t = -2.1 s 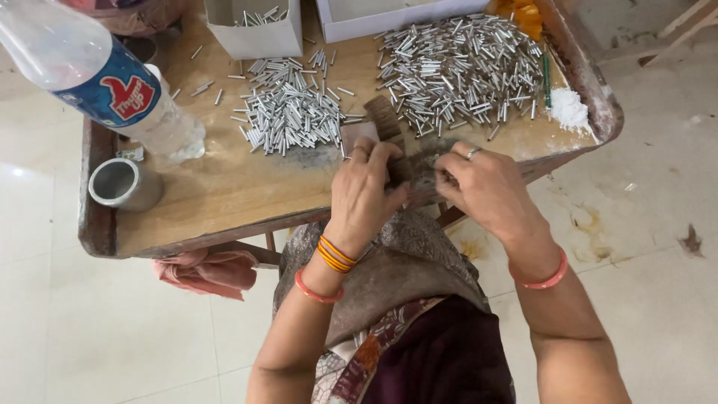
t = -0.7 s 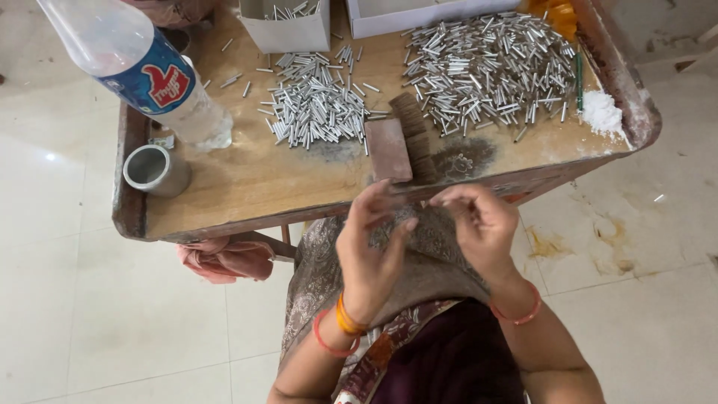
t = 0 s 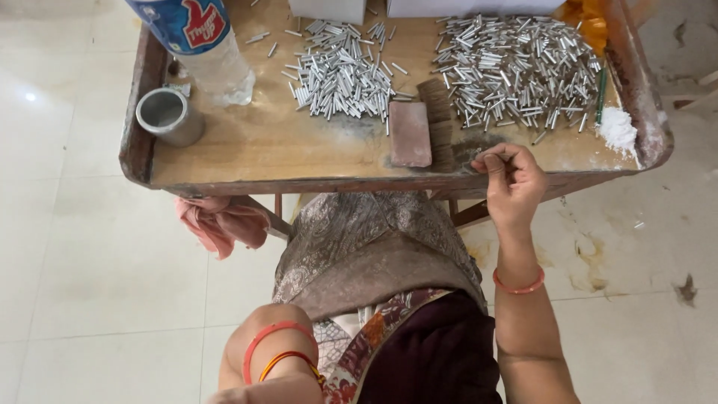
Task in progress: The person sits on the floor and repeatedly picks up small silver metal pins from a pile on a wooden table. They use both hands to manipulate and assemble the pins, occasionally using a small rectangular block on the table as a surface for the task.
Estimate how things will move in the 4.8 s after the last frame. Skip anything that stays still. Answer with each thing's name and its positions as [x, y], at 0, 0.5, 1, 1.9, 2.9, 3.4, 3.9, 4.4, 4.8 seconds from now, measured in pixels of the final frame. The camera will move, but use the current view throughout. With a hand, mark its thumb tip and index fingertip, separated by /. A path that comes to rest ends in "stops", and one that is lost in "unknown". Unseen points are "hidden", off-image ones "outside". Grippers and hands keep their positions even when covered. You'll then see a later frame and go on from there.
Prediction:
small silver metal pin: hidden hidden hidden hidden [426, 201] [437, 218] [436, 217] [433, 219] [421, 218]
right hand: [489, 153]/[490, 153] [482, 158]/[482, 155] [487, 153]/[487, 151] [486, 154]/[486, 152] [465, 201]/[464, 198] [450, 218]/[450, 213] [451, 217]/[454, 213] [442, 217]/[447, 211] [430, 225]/[430, 214]

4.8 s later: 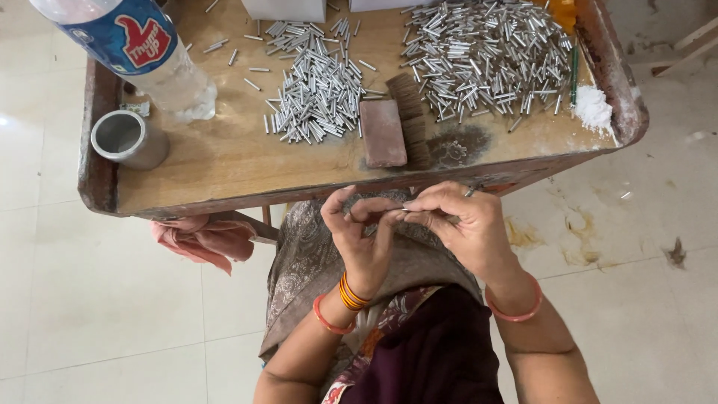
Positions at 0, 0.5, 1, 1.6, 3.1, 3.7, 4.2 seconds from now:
left hand: [395, 210]/[355, 189] [393, 216]/[351, 189] [392, 219]/[350, 195] [387, 211]/[354, 189] [412, 145]/[415, 119] [416, 163]/[414, 112] [403, 180]/[397, 156]
right hand: [415, 216]/[414, 205] [410, 225]/[408, 205] [410, 226]/[410, 215] [403, 219]/[404, 198] [423, 144]/[425, 132] [453, 157]/[457, 144] [447, 171]/[453, 165]

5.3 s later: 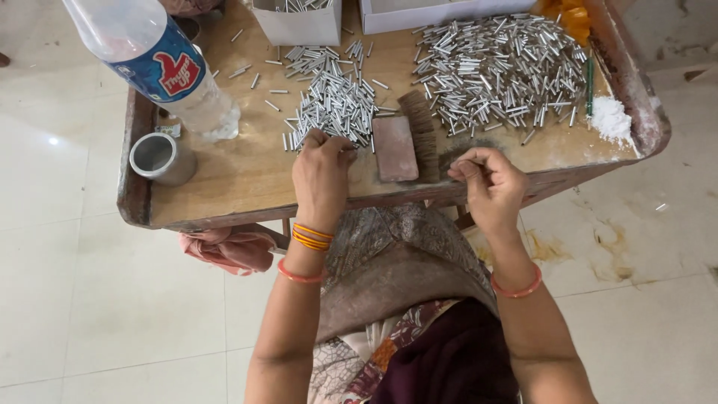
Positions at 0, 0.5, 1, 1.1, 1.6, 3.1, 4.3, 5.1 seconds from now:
small silver metal pin: hidden [417, 202] [426, 214] [427, 212] [418, 216] hidden hidden hidden
left hand: [351, 152]/[348, 143] [406, 201]/[404, 191] [420, 219]/[381, 182] [420, 218]/[377, 181] [409, 215]/[369, 191] [424, 178]/[406, 126] [430, 179]/[422, 138] [421, 204]/[400, 172]
right hand: [462, 158]/[461, 157] [450, 198]/[447, 195] [438, 212]/[437, 209] [436, 212]/[436, 208] [426, 222]/[425, 205] [465, 149]/[467, 108] [468, 184]/[469, 165] [427, 224]/[437, 199]

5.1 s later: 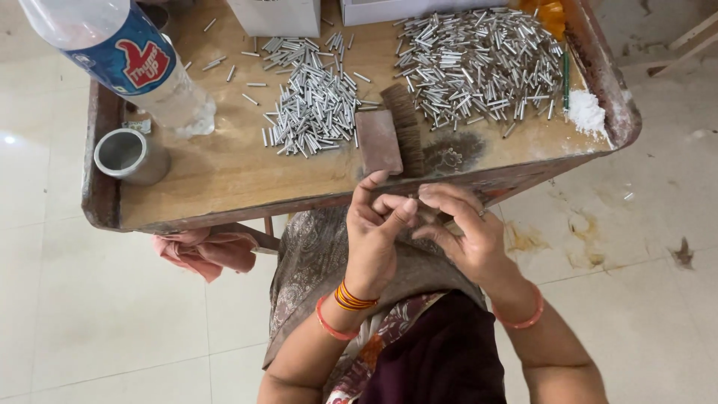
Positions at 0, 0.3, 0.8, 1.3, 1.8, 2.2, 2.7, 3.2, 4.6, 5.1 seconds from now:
small silver metal pin: hidden hidden hidden [416, 213] [415, 213] [405, 215] [405, 219] [425, 176] [458, 150] [458, 150]
left hand: [410, 205]/[387, 173] [401, 215]/[389, 187] [341, 153]/[334, 152] [408, 219]/[386, 188] [401, 216]/[365, 199] [392, 216]/[359, 201] [396, 221]/[354, 198] [401, 198]/[373, 182] [419, 176]/[413, 153] [406, 204]/[396, 192]
right hand: [416, 225]/[426, 200] [416, 221]/[418, 211] [445, 162]/[445, 160] [429, 211]/[427, 206] [425, 213]/[428, 204] [413, 221]/[412, 210] [412, 225]/[410, 212] [436, 183]/[439, 159] [451, 177]/[456, 166] [447, 191]/[452, 184]

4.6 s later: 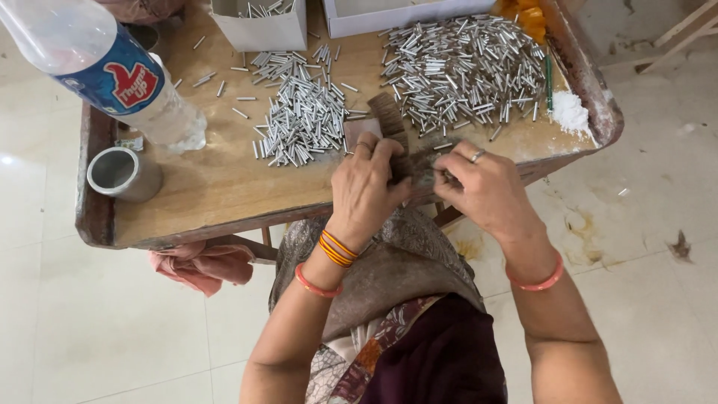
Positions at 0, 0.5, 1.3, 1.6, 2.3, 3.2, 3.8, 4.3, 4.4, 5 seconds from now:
small silver metal pin: hidden hidden hidden hidden [355, 184] [402, 216] [392, 222] [392, 225] [392, 227] hidden
left hand: [404, 176]/[397, 153] [392, 205]/[382, 193] [390, 219]/[377, 191] [300, 178]/[298, 164] [348, 188]/[348, 179] [396, 221]/[351, 197] [383, 222]/[341, 203] [383, 228]/[339, 202] [382, 228]/[338, 203] [373, 220]/[344, 198]
right hand: [436, 175]/[440, 165] [434, 189]/[438, 182] [407, 217]/[406, 213] [445, 160]/[444, 159] [435, 185]/[435, 182] [412, 213]/[414, 211] [397, 229]/[396, 218] [403, 234]/[399, 214] [401, 231]/[397, 217] [387, 235]/[385, 210]

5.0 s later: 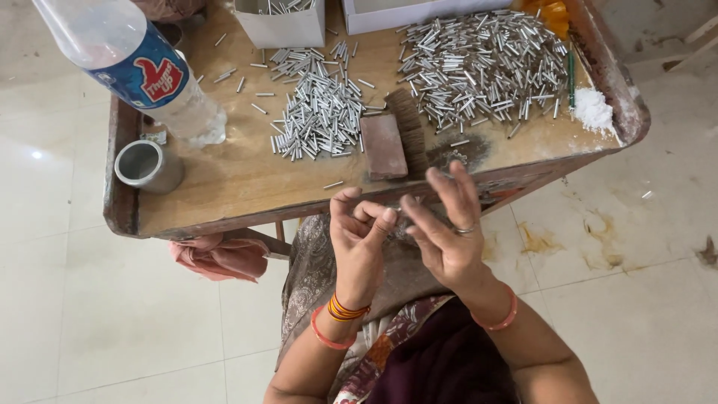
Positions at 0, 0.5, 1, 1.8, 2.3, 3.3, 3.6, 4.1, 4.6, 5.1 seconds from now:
small silver metal pin: [333, 185] [333, 185] [333, 185] [333, 185] [333, 185] [333, 185] [340, 186] [417, 212] [418, 212] [402, 218]
left hand: [388, 211]/[360, 188] [407, 183]/[398, 134] [403, 178]/[402, 141] [420, 170]/[415, 160] [419, 181]/[407, 145] [408, 209]/[394, 180] [338, 185]/[333, 176] [410, 218]/[393, 193] [406, 217]/[368, 197] [393, 219]/[355, 203]
right hand: [403, 225]/[401, 199] [421, 187]/[426, 148] [450, 157]/[445, 126] [430, 169]/[433, 159] [452, 182]/[455, 160] [424, 212]/[424, 203] [456, 163]/[454, 160] [434, 209]/[431, 206] [425, 208]/[429, 203] [409, 225]/[407, 213]

